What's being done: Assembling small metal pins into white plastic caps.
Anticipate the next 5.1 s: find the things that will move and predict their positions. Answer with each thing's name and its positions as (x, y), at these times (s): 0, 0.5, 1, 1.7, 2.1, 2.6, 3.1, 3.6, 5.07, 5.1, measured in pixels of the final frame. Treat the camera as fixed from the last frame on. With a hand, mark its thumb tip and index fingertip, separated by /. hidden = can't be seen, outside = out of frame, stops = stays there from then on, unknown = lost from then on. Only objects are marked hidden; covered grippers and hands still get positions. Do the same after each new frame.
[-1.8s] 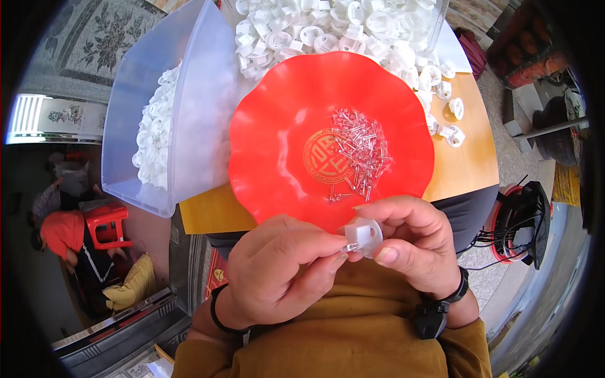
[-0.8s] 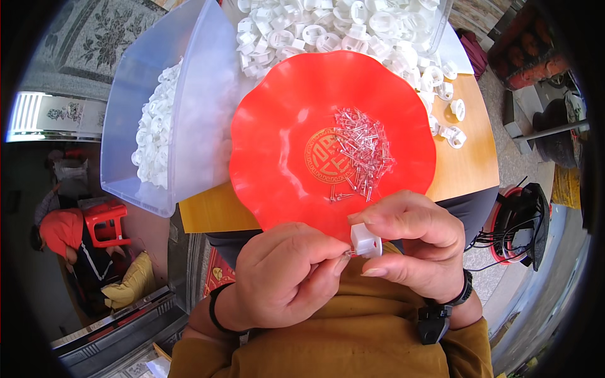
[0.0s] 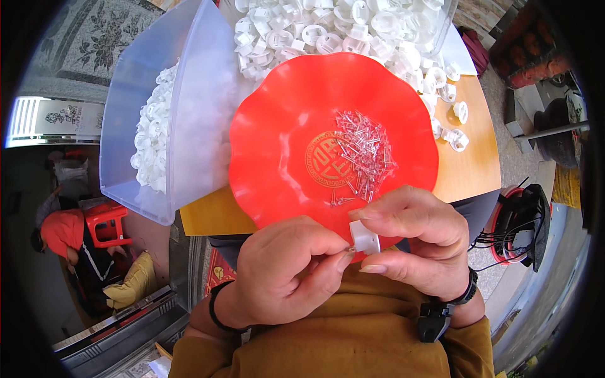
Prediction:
white plastic cap: (365, 237) (366, 232) (408, 229) (433, 234) (426, 229) (419, 226) (425, 234) (414, 229) (389, 239) (387, 238)
small metal pin with clear head: (351, 249) (370, 254) (427, 235) (444, 236) (439, 235) (433, 233) hidden hidden (404, 248) (402, 249)
left hand: (340, 256)/(337, 250) (350, 245)/(339, 214) (386, 249)/(385, 235) (396, 245)/(412, 242) (393, 246)/(403, 230) (388, 243)/(396, 230) (388, 244)/(409, 238) (385, 243)/(388, 231) (362, 249)/(368, 240) (361, 248)/(365, 238)
right hand: (367, 269)/(367, 223) (377, 238)/(367, 203) (441, 157)/(404, 202) (489, 137)/(437, 213) (480, 140)/(432, 213) (463, 115)/(429, 207) (461, 123)/(437, 215) (459, 122)/(420, 209) (439, 143)/(398, 221) (442, 145)/(396, 220)

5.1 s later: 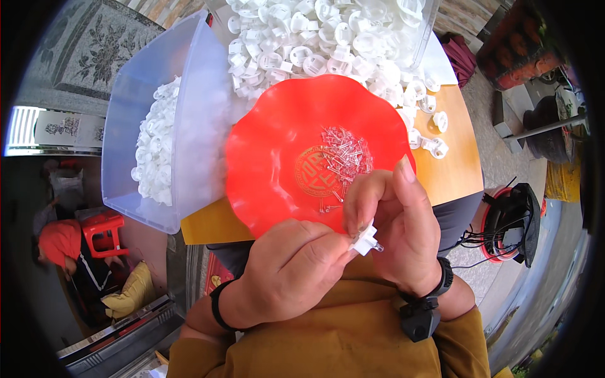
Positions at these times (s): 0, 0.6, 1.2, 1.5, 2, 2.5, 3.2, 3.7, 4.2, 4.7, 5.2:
white plastic cap: (365, 239) (355, 241) (366, 228) (365, 222) (197, 222) (122, 209) (144, 204) hidden hidden hidden hidden
left hand: (343, 249)/(345, 240) (342, 254)/(333, 243) (349, 239)/(346, 229) (347, 230)/(340, 223) (189, 239)/(183, 229) (113, 229)/(121, 221) (148, 219)/(130, 215) (121, 215)/(105, 206) (328, 228)/(336, 205) (336, 215)/(339, 207) (326, 217)/(327, 214)
right hand: (412, 157)/(372, 223) (395, 196)/(358, 223) (378, 247)/(366, 208) (376, 242)/(368, 208) (410, 212)/(389, 180) (483, 147)/(474, 153) (453, 152)/(450, 159) (440, 156)/(436, 159) (421, 176)/(423, 172) (441, 168)/(447, 155) (440, 164)/(449, 150)

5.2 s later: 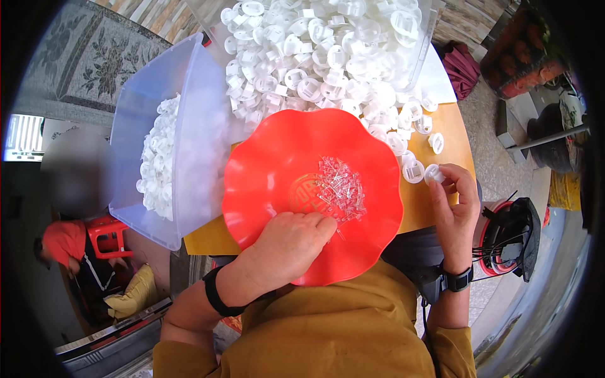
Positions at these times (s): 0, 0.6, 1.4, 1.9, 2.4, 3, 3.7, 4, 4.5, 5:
white plastic cap: (434, 175) (374, 239) (325, 257) (328, 257) (309, 252) (306, 252) (312, 252) stops
small metal pin with clear head: hidden (316, 238) (309, 247) (310, 249) (299, 242) (291, 256) (295, 261) stops
left hand: (318, 236)/(319, 234) (316, 243)/(315, 235) (304, 259)/(307, 247) (306, 258)/(311, 242) (285, 245)/(290, 234) (282, 259)/(289, 250) (286, 265)/(291, 254) (292, 272)/(292, 260) (297, 271)/(290, 259) (297, 274)/(288, 260)
right hand: (434, 185)/(443, 171) (375, 262)/(385, 226) (320, 273)/(313, 259) (323, 268)/(316, 260) (324, 272)/(310, 246) (330, 273)/(311, 220) (345, 256)/(318, 220) stops

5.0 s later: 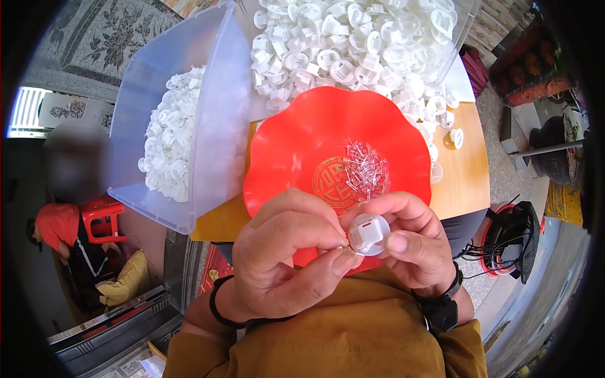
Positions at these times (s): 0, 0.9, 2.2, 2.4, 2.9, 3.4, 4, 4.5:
white plastic cap: (369, 234) (371, 236) (369, 233) (368, 235) (365, 227) (361, 217) (362, 218) (371, 223)
small metal pin with clear head: (347, 248) (354, 243) (354, 238) (355, 242) (357, 237) (361, 232) (369, 234) (383, 239)
left hand: (345, 260)/(336, 244) (351, 247)/(343, 235) (338, 242)/(344, 230) (344, 244)/(345, 235) (344, 241)/(349, 230) (332, 223)/(337, 209) (345, 226)/(344, 200) (357, 233)/(357, 213)
right hand: (393, 238)/(365, 202) (394, 239)/(366, 202) (386, 241)/(366, 202) (384, 240)/(362, 202) (385, 227)/(362, 192) (386, 217)/(358, 189) (391, 219)/(364, 192) (396, 184)/(365, 194)

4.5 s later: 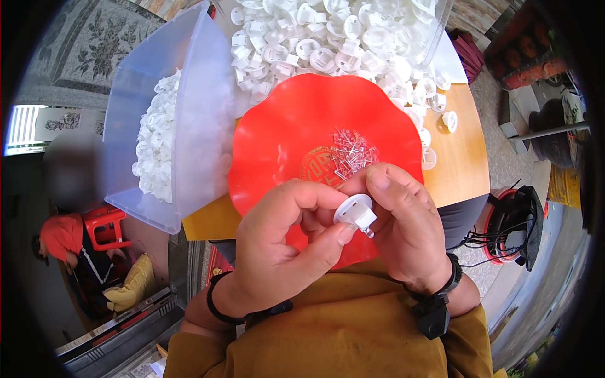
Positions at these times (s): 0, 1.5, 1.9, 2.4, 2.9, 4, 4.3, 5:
white plastic cap: (355, 215) (372, 220) (370, 222) (363, 217) (360, 213) (373, 219) (376, 221) (392, 246)
small metal pin with clear head: (369, 232) (385, 231) (383, 231) (377, 236) (375, 231) (387, 228) (389, 229) hidden
left hand: (342, 226)/(340, 205) (358, 240)/(349, 235) (348, 237)/(349, 235) (336, 224)/(336, 232) (334, 218)/(332, 230) (352, 235)/(349, 235) (354, 235)/(352, 233) (372, 255)/(371, 247)
right hand: (380, 172)/(347, 184) (412, 136)/(372, 207) (405, 136)/(369, 211) (397, 139)/(357, 202) (401, 144)/(358, 199) (409, 140)/(374, 203) (413, 131)/(381, 203) (456, 155)/(403, 227)

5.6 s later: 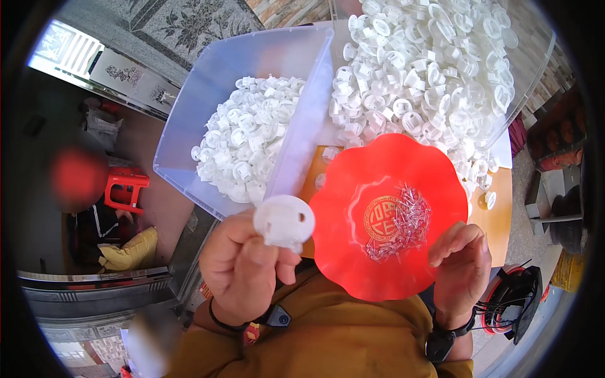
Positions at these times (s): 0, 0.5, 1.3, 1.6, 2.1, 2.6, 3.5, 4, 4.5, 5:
left hand: (256, 244)/(276, 214) (422, 344)/(435, 326) (409, 336)/(396, 305) (272, 372)/(296, 377) (384, 309)/(373, 249) (372, 338)/(390, 296) (377, 319)/(341, 328) (414, 325)/(382, 325) (389, 247)/(387, 238) (382, 248)/(383, 244)
right hand: (485, 236)/(456, 250) (425, 229)/(399, 267) (325, 257)/(291, 292) (300, 265)/(274, 302) (365, 295)/(312, 275) (432, 214)/(396, 266) (396, 267)/(345, 305) (440, 276)/(406, 284) (465, 233)/(477, 222) (461, 230)/(471, 226)

